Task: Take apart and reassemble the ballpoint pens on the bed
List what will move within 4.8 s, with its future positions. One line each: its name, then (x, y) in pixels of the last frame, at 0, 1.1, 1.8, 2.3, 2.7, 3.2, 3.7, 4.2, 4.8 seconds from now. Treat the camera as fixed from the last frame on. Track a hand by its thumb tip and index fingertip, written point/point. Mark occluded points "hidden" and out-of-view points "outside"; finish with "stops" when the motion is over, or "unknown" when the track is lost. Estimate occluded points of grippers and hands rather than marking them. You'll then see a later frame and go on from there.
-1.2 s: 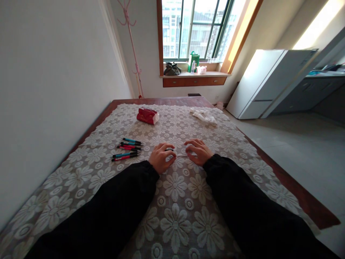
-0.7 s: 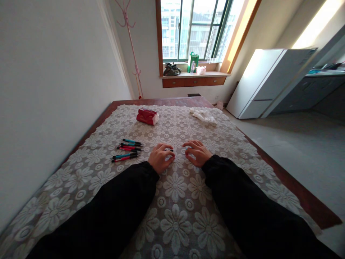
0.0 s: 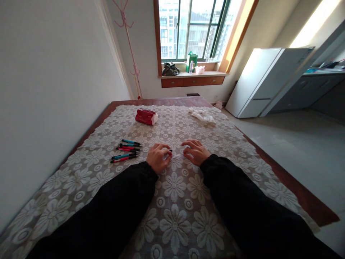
blue ballpoint pen: hidden hidden (194, 146) (183, 151) (181, 153) (179, 156) (176, 160) hidden hidden
left hand: (171, 155)/(172, 156) (168, 153)/(171, 152) (174, 157)/(179, 154) (167, 151)/(171, 150) (167, 151)/(170, 149) stops
right hand: (184, 154)/(183, 154) (183, 152)/(183, 153) (178, 155)/(178, 155) (183, 153)/(181, 153) (176, 156)/(172, 156) (173, 160)/(169, 160) (174, 161)/(170, 160) (170, 170)/(169, 168) (171, 165)/(172, 161)

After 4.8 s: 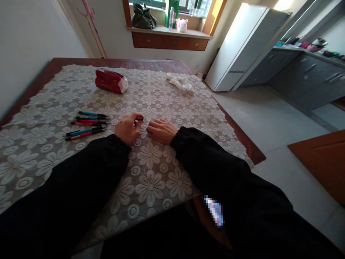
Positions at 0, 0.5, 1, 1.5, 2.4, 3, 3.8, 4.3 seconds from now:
blue ballpoint pen: hidden hidden hidden hidden (171, 114) (170, 113) (161, 119) (164, 118)
right hand: (147, 136)/(148, 133) (146, 136)/(145, 134) (152, 125)/(151, 126) (157, 118)/(156, 121) (170, 103)/(171, 106) (169, 108)/(167, 110) (159, 121)/(157, 120) (161, 120)/(159, 119)

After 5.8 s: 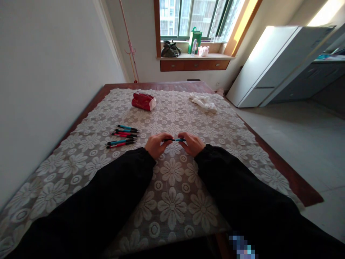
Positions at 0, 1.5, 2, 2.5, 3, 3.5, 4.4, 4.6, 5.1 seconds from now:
left hand: (173, 142)/(174, 139) (173, 142)/(174, 140) (174, 143)/(174, 140) (172, 140)/(171, 139) (172, 139)/(170, 146) (172, 143)/(171, 148) (170, 138)/(167, 144) stops
right hand: (179, 141)/(177, 139) (176, 141)/(177, 140) (176, 141)/(177, 142) (177, 139)/(179, 140) (178, 140)/(180, 140) (178, 143)/(180, 141) (186, 139)/(186, 138) (185, 137)/(188, 142) (193, 130)/(185, 135)

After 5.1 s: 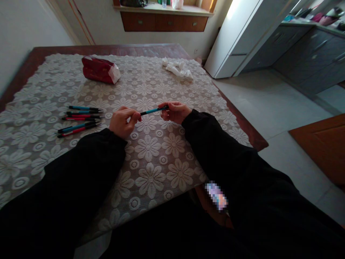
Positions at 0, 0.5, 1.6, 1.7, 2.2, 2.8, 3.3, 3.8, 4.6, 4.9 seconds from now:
blue ballpoint pen: (153, 111) (153, 109) (176, 106) (176, 106) (180, 101) (179, 96) stops
red ballpoint pen: (79, 131) (79, 131) hidden hidden hidden (139, 113) (156, 118) (155, 117) stops
black pen tip section: hidden hidden hidden hidden hidden (129, 107) (151, 118) (150, 119) (151, 118) (147, 118)
left hand: (140, 114)/(140, 121) (141, 113)/(142, 112) (91, 131)/(93, 127) (91, 130)/(93, 127) (92, 129)/(93, 129) (130, 108)/(125, 104) (149, 119)/(149, 120) (149, 117)/(149, 118) (148, 117)/(148, 120) (150, 119)/(150, 117)
right hand: (164, 100)/(157, 108) (164, 100)/(158, 105) (179, 97)/(175, 95) (177, 101)/(174, 99) (177, 102)/(175, 103) (168, 102)/(163, 101) (159, 120)/(162, 123) (158, 118)/(161, 121) (158, 118)/(155, 118) (158, 118)/(152, 117)

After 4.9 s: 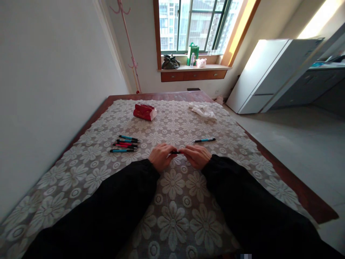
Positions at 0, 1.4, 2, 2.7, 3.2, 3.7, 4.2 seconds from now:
red ballpoint pen: (180, 152) (190, 148) (195, 147) (192, 148) stops
left hand: (176, 154)/(176, 151) (171, 150)/(172, 149) (175, 155)/(174, 152) (167, 148)/(171, 148) (174, 156)/(174, 153) stops
right hand: (184, 154)/(178, 152) (189, 149)/(189, 151) (193, 148)/(191, 149) (190, 148)/(186, 148) (190, 152)/(189, 152) (187, 153)/(186, 154) (189, 150)/(189, 149)

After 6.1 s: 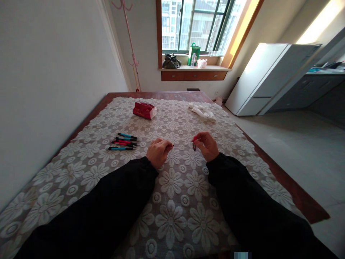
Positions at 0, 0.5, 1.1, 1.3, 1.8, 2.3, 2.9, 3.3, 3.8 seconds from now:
red ballpoint pen: (195, 142) (189, 145) (183, 152) (182, 152) (182, 154) (182, 154) (189, 147) stops
left hand: (171, 148)/(172, 148) (172, 146)/(172, 147) (177, 152)/(177, 150) (177, 152)/(177, 153) (176, 152)/(176, 154) (179, 154)/(176, 153) (168, 146)/(171, 145) (169, 146)/(172, 144) (171, 148)/(174, 146)
right hand: (194, 141)/(197, 138) (188, 147)/(186, 147) (181, 154)/(179, 154) (181, 153)/(179, 155) (180, 154)/(179, 156) (180, 155)/(179, 155) (186, 148)/(185, 146) stops

